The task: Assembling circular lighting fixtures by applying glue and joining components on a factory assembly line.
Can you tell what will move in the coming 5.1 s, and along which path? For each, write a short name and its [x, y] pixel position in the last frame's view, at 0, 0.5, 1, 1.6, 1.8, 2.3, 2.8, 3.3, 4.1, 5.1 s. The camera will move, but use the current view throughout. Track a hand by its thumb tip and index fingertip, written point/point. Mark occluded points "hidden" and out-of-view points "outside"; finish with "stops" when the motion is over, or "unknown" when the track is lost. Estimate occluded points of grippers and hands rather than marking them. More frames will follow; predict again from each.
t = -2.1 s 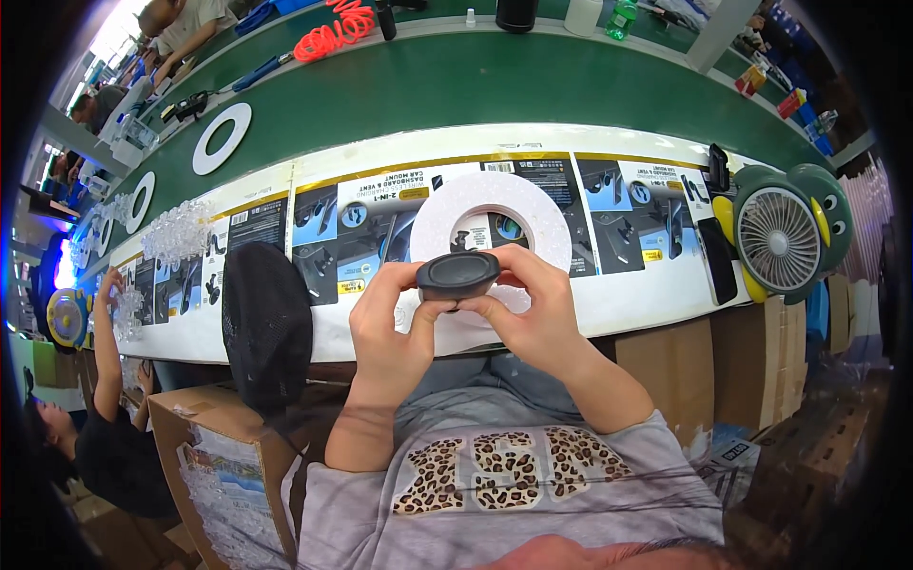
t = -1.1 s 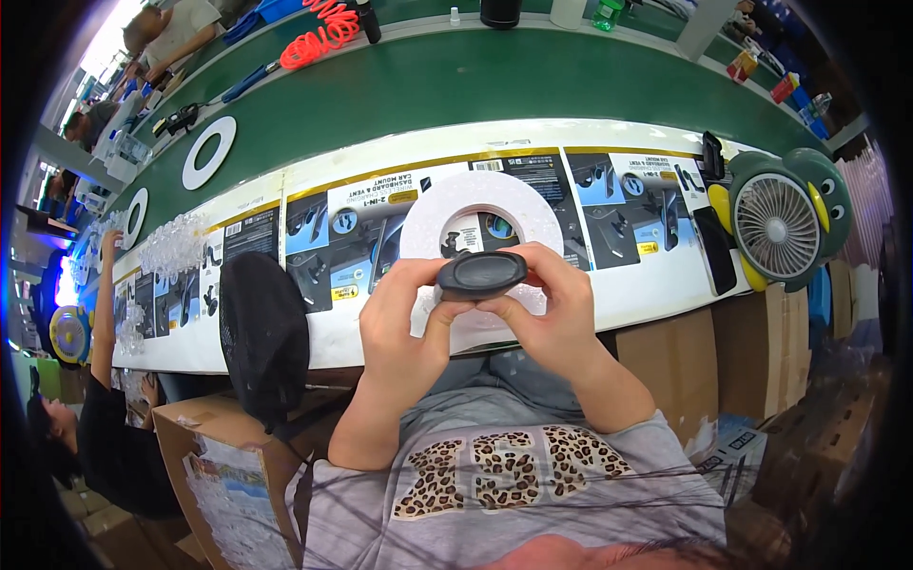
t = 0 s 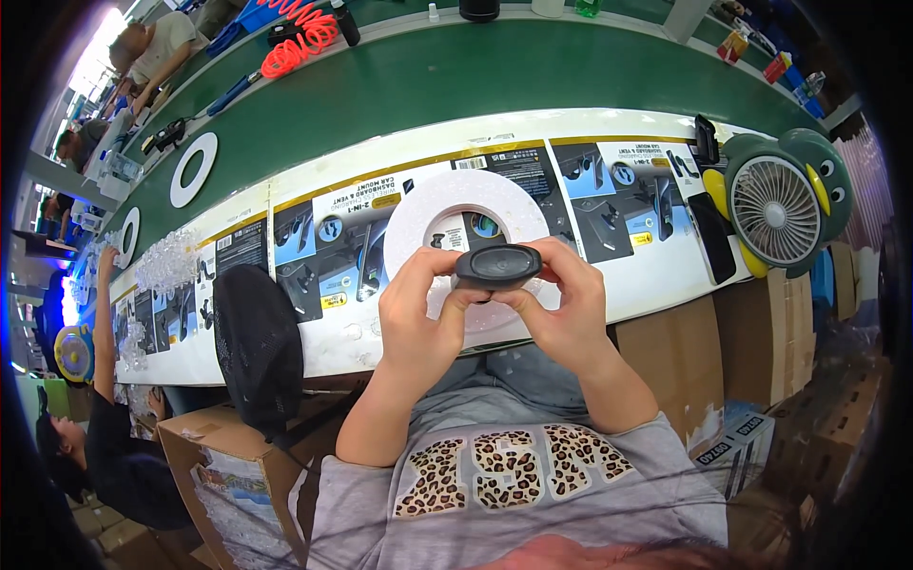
black glue bottle: [496, 268] [496, 266] [488, 293] [487, 297] [487, 298] [499, 285] [563, 230] [588, 214] [469, 165] [440, 174]
white glittery ring: [468, 245] [468, 245] [468, 245] [468, 245] [468, 245] [468, 245] [467, 246] [433, 178] [338, 84] [338, 84]
left hand: [474, 283]/[463, 269] [471, 285]/[463, 266] [469, 314]/[456, 289] [467, 312]/[453, 295] [470, 312]/[451, 299] [463, 315]/[452, 277] [441, 336]/[456, 283] [422, 255]/[433, 205] [454, 201]/[441, 154] [423, 194]/[409, 175]
right hand: [495, 292]/[507, 259] [494, 291]/[507, 253] [485, 317]/[499, 282] [486, 318]/[496, 285] [485, 318]/[496, 286] [498, 311]/[511, 274] [567, 247]/[573, 209] [605, 225]/[595, 196] [473, 200]/[484, 151] unknown

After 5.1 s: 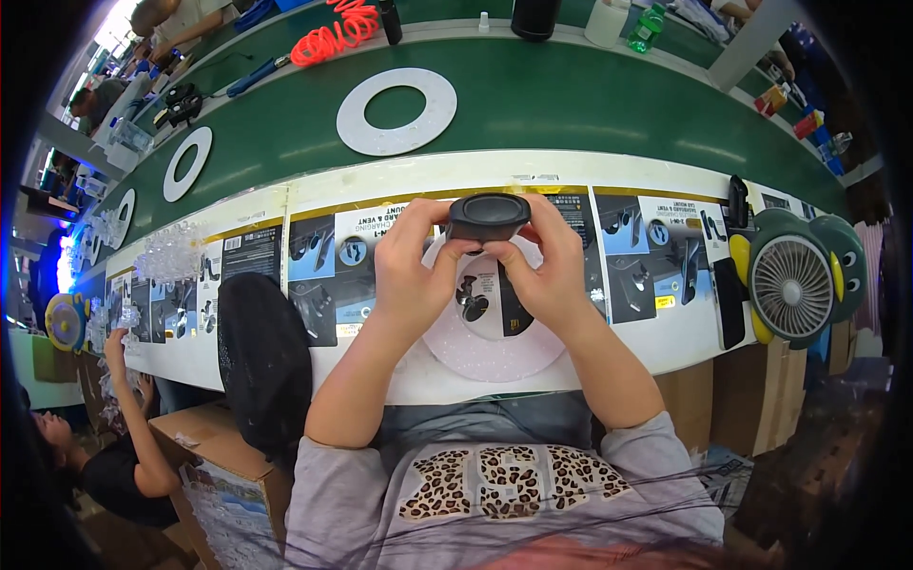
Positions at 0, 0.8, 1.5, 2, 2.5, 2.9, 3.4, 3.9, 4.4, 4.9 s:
black glue bottle: [486, 219] [488, 219] [486, 233] [483, 232] [485, 230] [477, 246] [457, 258] [453, 256] [449, 266] [446, 270]
left hand: [465, 238]/[454, 217] [465, 238]/[454, 216] [461, 255]/[453, 226] [461, 252]/[451, 228] [464, 252]/[455, 226] [459, 279]/[448, 247] [446, 279]/[430, 260] [443, 274]/[428, 261] [446, 291]/[422, 275] [443, 292]/[421, 281]

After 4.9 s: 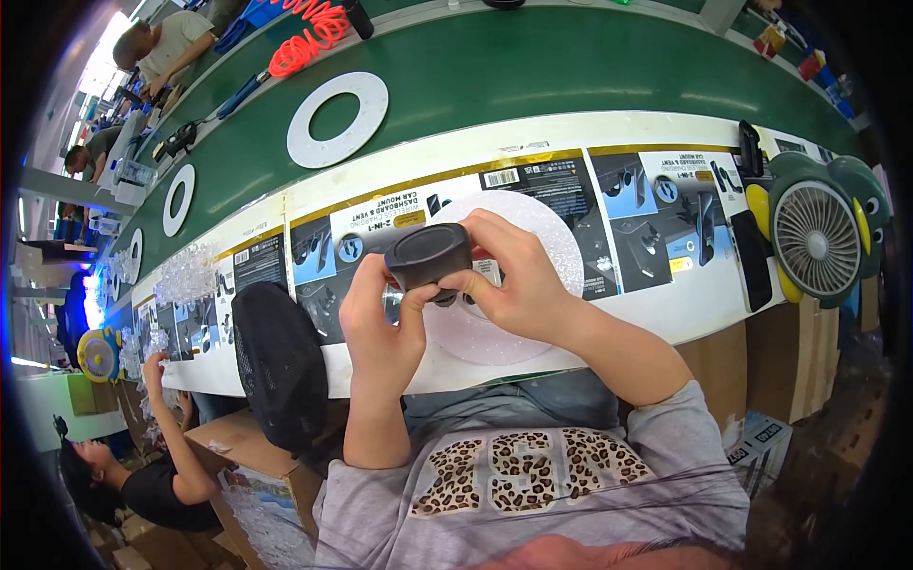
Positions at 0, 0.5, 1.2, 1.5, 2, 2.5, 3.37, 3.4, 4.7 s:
black glue bottle: [429, 256] [427, 257] [422, 272] [419, 271] [421, 268] [464, 291] [476, 265] [475, 266] [507, 213]
left hand: [431, 279]/[406, 271] [430, 279]/[404, 272] [413, 295]/[392, 283] [414, 291]/[392, 282] [416, 293]/[392, 274] [434, 309]/[425, 273] [347, 188]/[367, 184] [349, 188]/[369, 184] [355, 188]/[373, 186]
right hand: [443, 280]/[449, 247] [441, 283]/[448, 247] [433, 296]/[433, 262] [430, 294]/[429, 259] [429, 297]/[432, 255] [452, 324]/[461, 279] [446, 290]/[452, 271] [446, 290]/[451, 271] [476, 230]/[478, 205]

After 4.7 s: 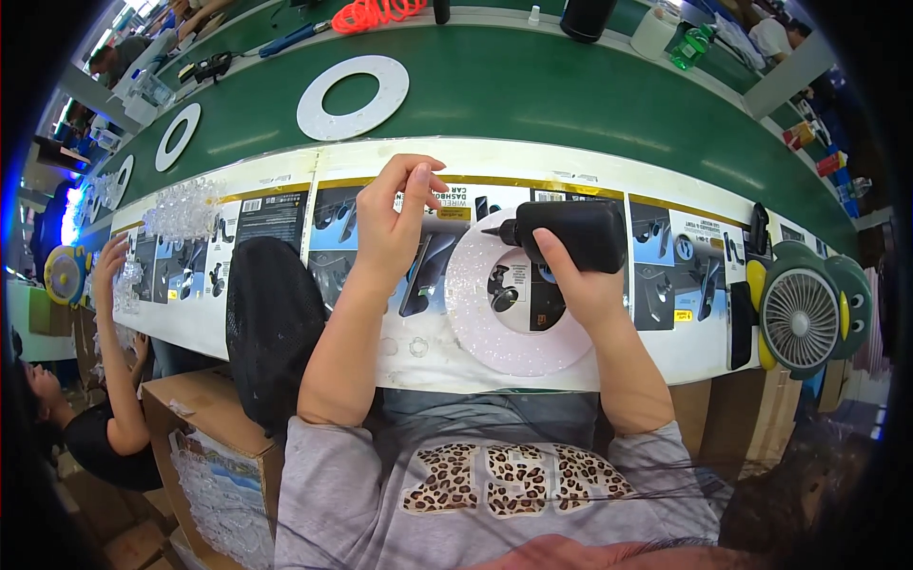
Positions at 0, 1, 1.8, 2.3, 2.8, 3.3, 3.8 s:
black glue bottle: [566, 235] [543, 234] [566, 219] [560, 219] [560, 220] [572, 218] [618, 208]
right hand: [534, 242]/[540, 220] [514, 243]/[520, 226] [537, 224]/[544, 209] [531, 227]/[537, 210] [530, 229]/[538, 213] [539, 225]/[548, 208] [588, 204]/[599, 194]

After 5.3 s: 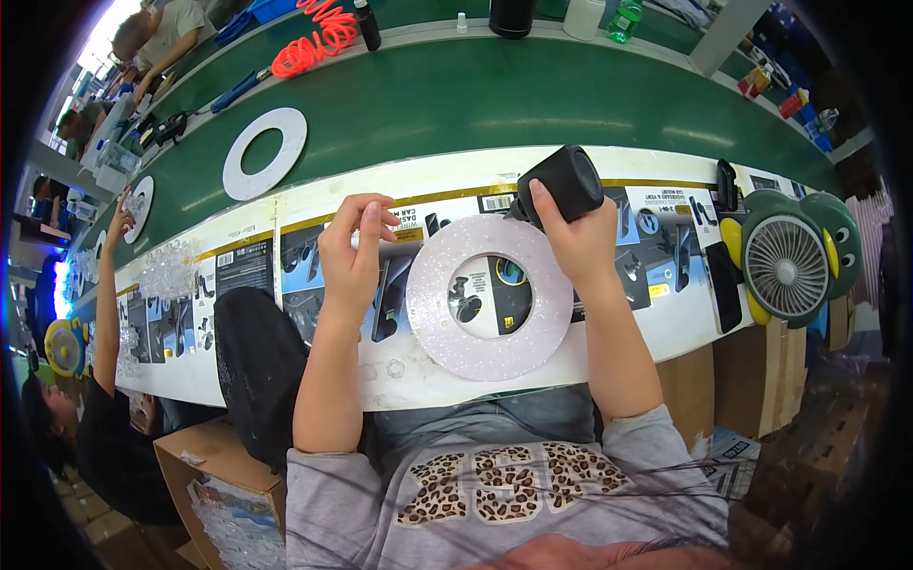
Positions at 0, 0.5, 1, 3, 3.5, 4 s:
black glue bottle: [558, 187] [560, 185] [546, 200] [550, 196] [592, 175] [589, 177]
right hand: [532, 189]/[540, 194] [532, 188]/[543, 194] [516, 206]/[523, 207] [520, 199]/[526, 202] [567, 172]/[575, 169] [566, 169]/[571, 188]

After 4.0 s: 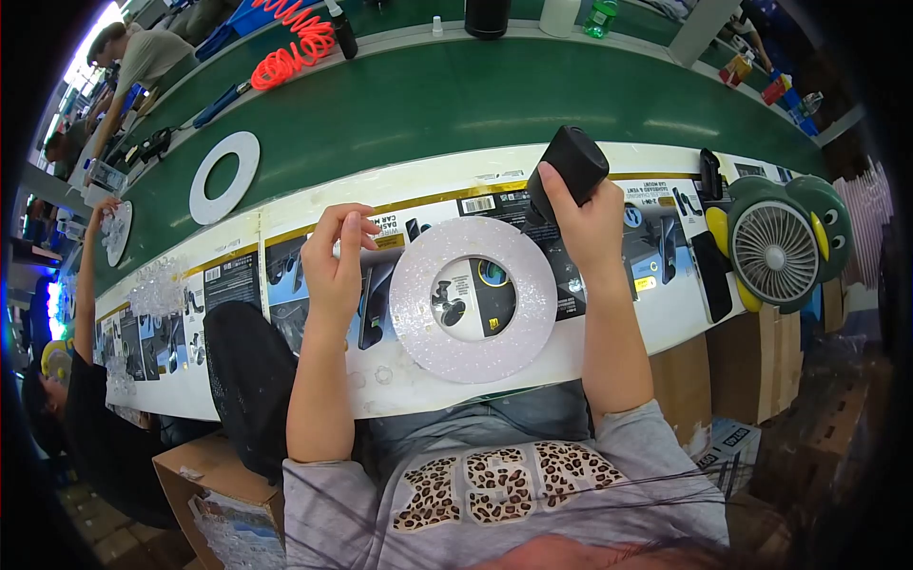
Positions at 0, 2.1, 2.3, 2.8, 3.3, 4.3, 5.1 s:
black glue bottle: [566, 174] [552, 185] [545, 188] [542, 191] [543, 190] [577, 154] [585, 142]
white glittery ring: [474, 299] [474, 299] [474, 299] [474, 299] [474, 299] [472, 298] [373, 171]
right hand: [543, 168]/[550, 186] [527, 186]/[536, 186] [519, 190]/[529, 191] [516, 194]/[525, 195] [516, 193]/[526, 195] [585, 134]/[571, 151] [603, 140]/[587, 159]

